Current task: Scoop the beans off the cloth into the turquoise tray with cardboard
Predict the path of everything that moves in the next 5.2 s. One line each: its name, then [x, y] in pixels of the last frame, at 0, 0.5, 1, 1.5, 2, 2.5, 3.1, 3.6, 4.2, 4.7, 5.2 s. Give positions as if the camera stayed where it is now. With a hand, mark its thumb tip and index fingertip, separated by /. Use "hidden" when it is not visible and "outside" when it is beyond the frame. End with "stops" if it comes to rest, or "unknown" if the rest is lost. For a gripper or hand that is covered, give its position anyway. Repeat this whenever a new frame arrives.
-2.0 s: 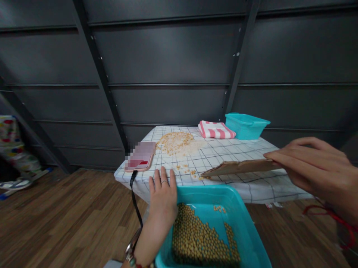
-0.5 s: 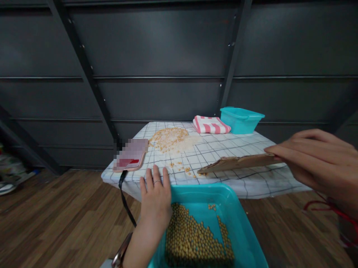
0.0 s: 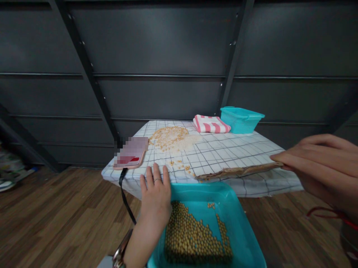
brown cardboard piece: [245, 171] [244, 167] [242, 163] [235, 153] [233, 155] [231, 155] [233, 155] [226, 154] [228, 156] [226, 153] [236, 158]

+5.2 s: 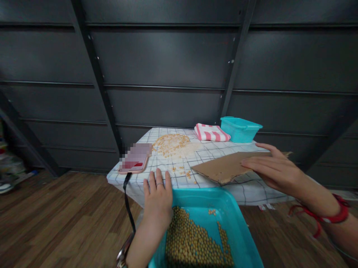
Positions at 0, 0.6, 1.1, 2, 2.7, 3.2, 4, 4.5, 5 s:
brown cardboard piece: [234, 165] [228, 161] [226, 159] [229, 162] [236, 168] [232, 166] [238, 173] [236, 175] [238, 177]
right hand: [256, 166]/[241, 167] [247, 162]/[235, 162] [243, 161]/[232, 161] [250, 164]/[239, 163] [262, 170]/[248, 167] [256, 164]/[244, 164] [267, 171]/[253, 170] [266, 174]/[251, 172] [269, 175]/[255, 172]

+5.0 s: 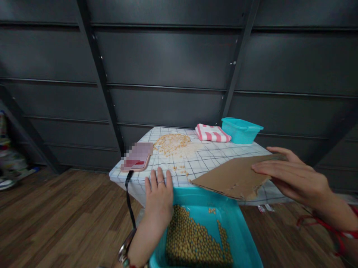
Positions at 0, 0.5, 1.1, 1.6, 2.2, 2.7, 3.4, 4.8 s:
brown cardboard piece: [238, 175] [243, 182] [236, 176] [235, 175] [235, 176] [228, 163] [225, 168] [233, 170]
right hand: [268, 173]/[255, 170] [276, 177]/[261, 170] [265, 173]/[251, 170] [264, 173]/[250, 169] [265, 174]/[252, 169] [252, 162]/[241, 160] [248, 164]/[237, 164] [263, 168]/[249, 167]

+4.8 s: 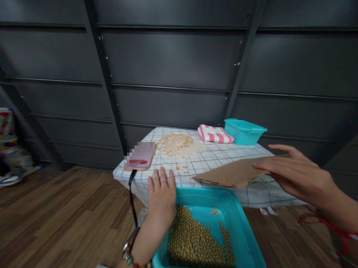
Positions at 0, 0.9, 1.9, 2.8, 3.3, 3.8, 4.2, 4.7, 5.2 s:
brown cardboard piece: [239, 171] [240, 175] [237, 168] [238, 172] [235, 170] [239, 176] [235, 175] [233, 167] [231, 170]
right hand: [271, 170]/[257, 168] [271, 174]/[256, 169] [265, 167]/[252, 166] [267, 170]/[253, 169] [265, 169]/[252, 168] [272, 174]/[258, 170] [265, 172]/[252, 172] [260, 166]/[248, 166] [258, 168]/[245, 169]

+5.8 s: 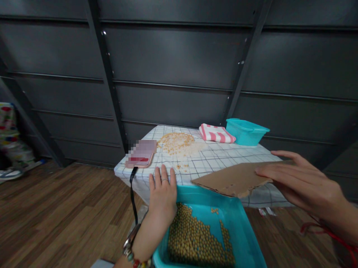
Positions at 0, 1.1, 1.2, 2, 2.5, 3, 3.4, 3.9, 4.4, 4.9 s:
brown cardboard piece: [241, 178] [228, 161] [227, 161] [228, 164] [229, 168] [236, 173] [235, 173] [237, 174] [240, 175] [242, 175]
right hand: [272, 177]/[258, 172] [250, 162]/[236, 161] [248, 162]/[234, 161] [251, 165]/[238, 165] [252, 168]/[240, 168] [267, 173]/[251, 172] [267, 174]/[251, 173] [268, 173]/[251, 168] [275, 175]/[257, 170] [279, 177]/[261, 170]

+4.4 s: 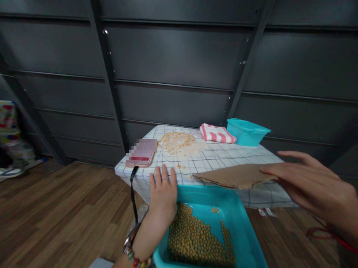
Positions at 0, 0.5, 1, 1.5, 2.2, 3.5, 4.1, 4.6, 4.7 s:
brown cardboard piece: [243, 176] [245, 176] [244, 179] [242, 173] [238, 174] [237, 174] [231, 167] [226, 161] [228, 161]
right hand: [279, 176]/[261, 170] [284, 178]/[265, 170] [285, 180]/[266, 176] [274, 174]/[259, 172] [270, 175]/[254, 175] [268, 174]/[253, 175] [259, 171]/[242, 171] [247, 162]/[234, 161] [248, 162]/[236, 162]

